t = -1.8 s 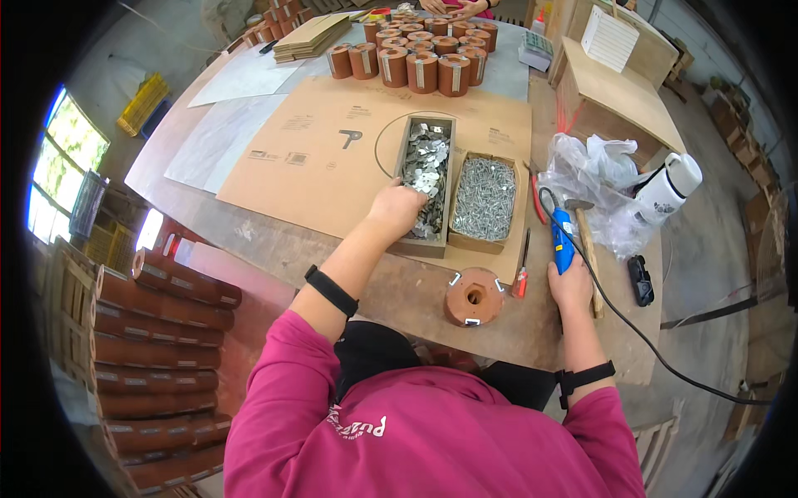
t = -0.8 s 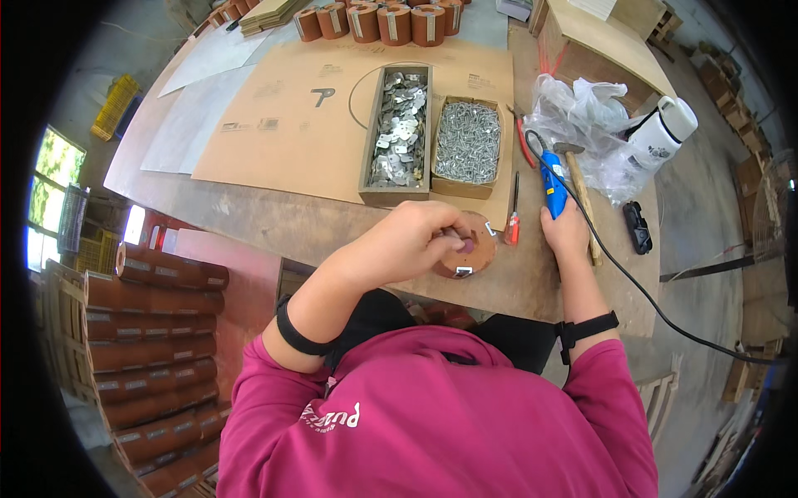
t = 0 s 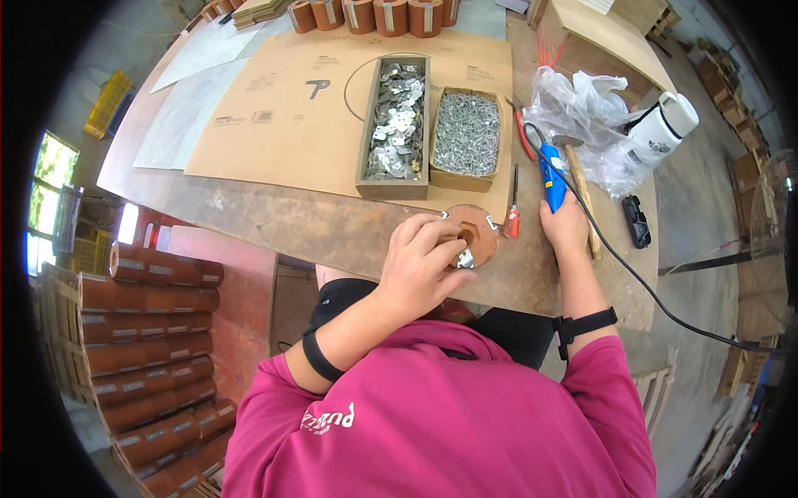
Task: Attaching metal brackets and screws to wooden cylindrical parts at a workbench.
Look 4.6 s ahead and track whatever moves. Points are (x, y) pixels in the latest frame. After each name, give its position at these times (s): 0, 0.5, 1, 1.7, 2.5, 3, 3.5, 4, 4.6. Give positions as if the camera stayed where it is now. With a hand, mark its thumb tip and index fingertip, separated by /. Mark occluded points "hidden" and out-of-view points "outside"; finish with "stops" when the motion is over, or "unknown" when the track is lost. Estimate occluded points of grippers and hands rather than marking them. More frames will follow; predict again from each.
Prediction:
blue electric screwdriver: (552, 182) (552, 182) (551, 182) (551, 181) (555, 183) (673, 230) (666, 274) (650, 225) (601, 194)
small silver screw: hidden hidden hidden hidden (466, 148) (463, 238) (466, 259) (461, 274) hidden
left hand: (463, 273)/(464, 245) (458, 275)/(465, 250) (472, 243)/(467, 184) (465, 158)/(462, 151) (468, 145)/(464, 144) (455, 242)/(462, 227) (456, 264)/(463, 254) (468, 269)/(477, 248) (461, 273)/(473, 250)

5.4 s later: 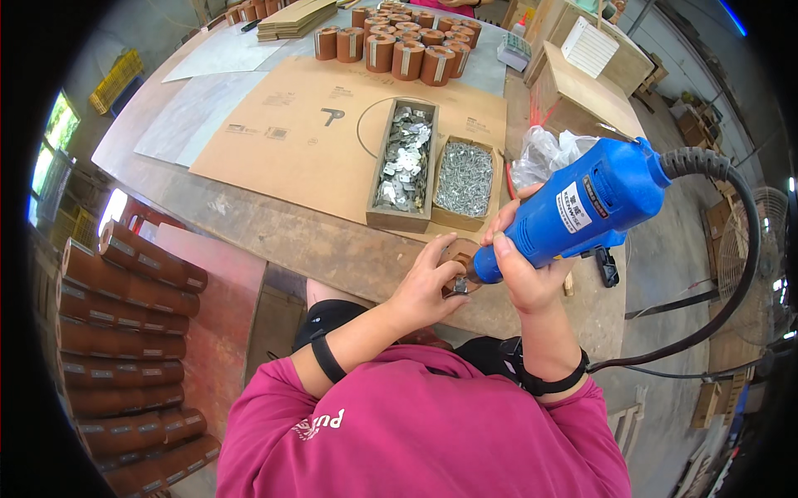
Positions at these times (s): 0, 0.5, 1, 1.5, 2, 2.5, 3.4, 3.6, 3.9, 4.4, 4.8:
blue electric screwdriver: (567, 214) (563, 211) (586, 227) (579, 226) (579, 226) (579, 227) (594, 236) (610, 243) (612, 253) (585, 238) (574, 224)
right hand: (495, 239)/(526, 189) (493, 237)/(523, 187) (524, 243)/(557, 186) (515, 246)/(542, 188) unknown

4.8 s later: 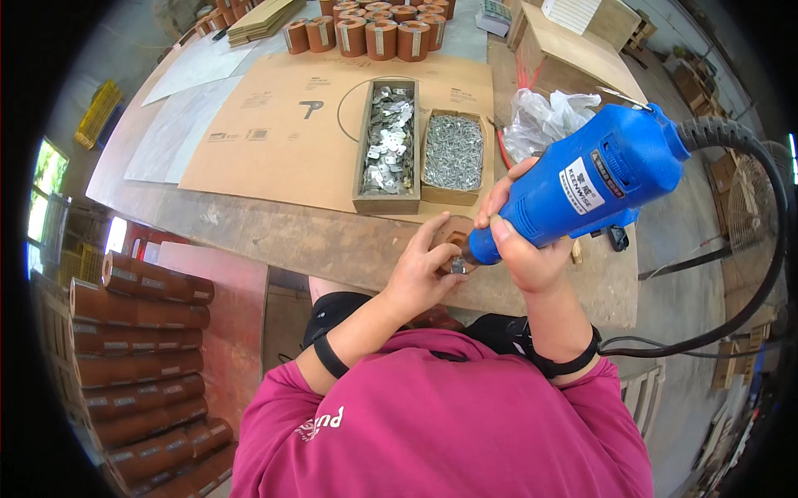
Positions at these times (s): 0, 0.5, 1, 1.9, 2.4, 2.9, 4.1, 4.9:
blue electric screwdriver: (571, 190) (617, 207) (578, 220) (580, 239) stops
small metal bracket plate: (458, 265) (457, 264) (460, 269) (436, 228) (436, 228) (436, 228) hidden (438, 228)
small metal bracket plate: hidden hidden hidden hidden hidden (433, 193) hidden (456, 265)
left hand: (460, 276)/(459, 252) (463, 279)/(459, 250) (466, 276)/(467, 248) (450, 244)/(450, 201) (385, 173)/(382, 162) (433, 181)/(433, 177) (451, 230)/(459, 221) (450, 276)/(453, 258)
right hand: (492, 222)/(516, 165) (568, 209)/(600, 166) (547, 220)/(569, 199) (547, 238)/(575, 211) stops

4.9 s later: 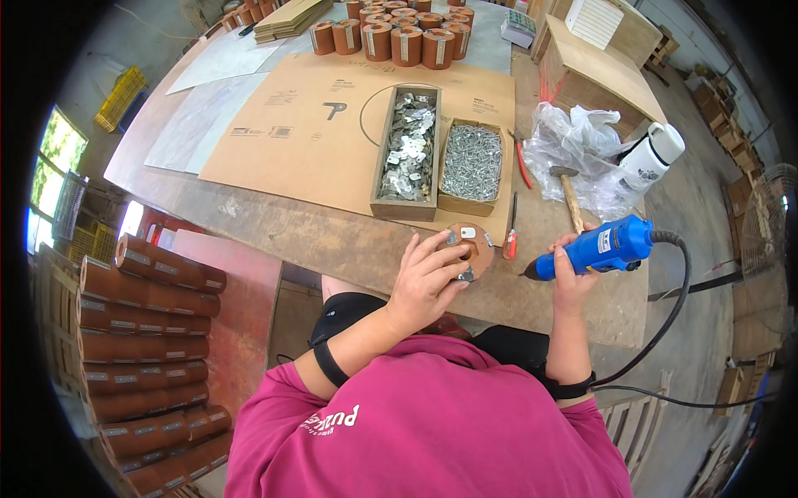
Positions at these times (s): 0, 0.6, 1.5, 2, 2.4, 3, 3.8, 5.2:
blue electric screwdriver: (592, 251) (592, 252) (588, 249) (591, 242) (620, 247) (634, 274) (613, 216) (580, 192)
small silver screw: hidden hidden hidden (478, 171) (484, 203) (470, 259) (464, 276) hidden
left hand: (460, 285)/(464, 267) (459, 284)/(464, 265) (457, 189)/(460, 178) (475, 171)/(466, 168) (481, 204)/(480, 200) (459, 264)/(463, 256) (453, 275)/(473, 260) (471, 287)/(467, 262)
right hand: (557, 248)/(588, 225) (556, 248)/(587, 225) (553, 250)/(585, 225) (558, 242)/(585, 219) (609, 241)/(627, 209) (644, 288)/(666, 210) (528, 234)/(567, 167) (490, 228)/(517, 171)

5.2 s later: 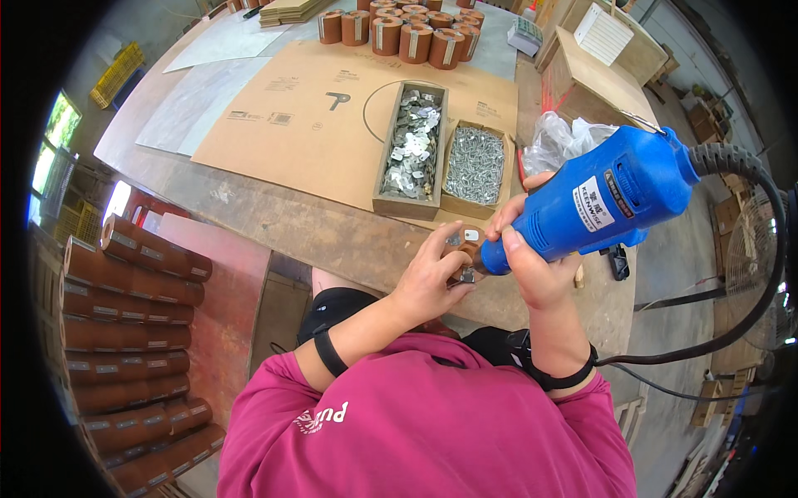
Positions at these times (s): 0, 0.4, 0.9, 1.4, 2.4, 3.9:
blue electric screwdriver: (586, 203) (585, 203) (623, 234) (612, 252) (597, 262) (539, 233)
small metal bracket plate: (466, 275) (466, 275) (463, 273) (455, 259) (438, 229) (432, 230)
shiny metal plate with a hole: (471, 234) (471, 234) (471, 234) (472, 237) (469, 257) (472, 255)
left hand: (468, 289)/(466, 263) (468, 287)/(466, 264) (466, 287)/(467, 260) (464, 284)/(472, 258) (440, 298)/(457, 269) (450, 289)/(454, 240)
right hand: (505, 232)/(533, 178) (502, 236)/(526, 181) (561, 242)/(593, 182) (590, 245)/(608, 218) (579, 252)/(596, 237) (568, 234)/(577, 235)

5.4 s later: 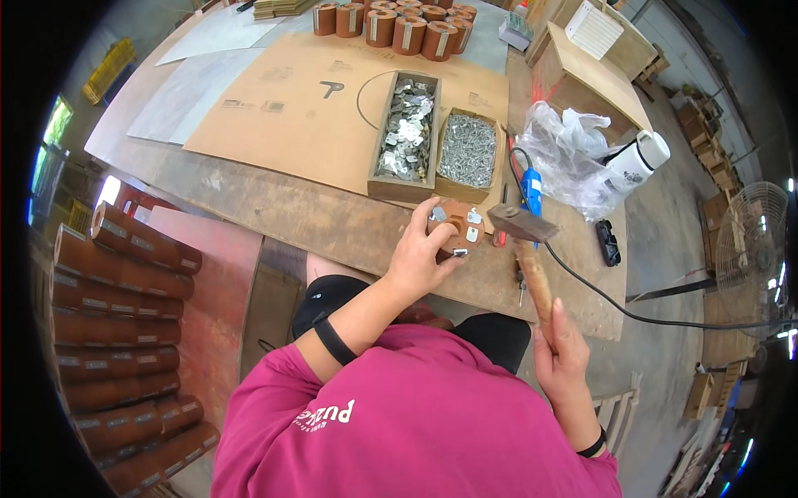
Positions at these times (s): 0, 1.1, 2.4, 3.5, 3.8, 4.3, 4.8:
wooden-handled hammer: (534, 274) (505, 273) (525, 271) (585, 242) (589, 235) (571, 210) (561, 194)
left hand: (457, 261)/(453, 232) (457, 262)/(454, 233) (456, 261)/(453, 232) (463, 257)/(453, 231) (461, 246)/(453, 230) (423, 222)/(423, 193) (453, 265)/(424, 202)
right hand: (534, 332)/(548, 297) (524, 330)/(530, 295) (528, 327)/(540, 290) (565, 302)/(590, 268) (582, 249)/(582, 239) (565, 212)/(564, 214) (541, 213)/(548, 201)

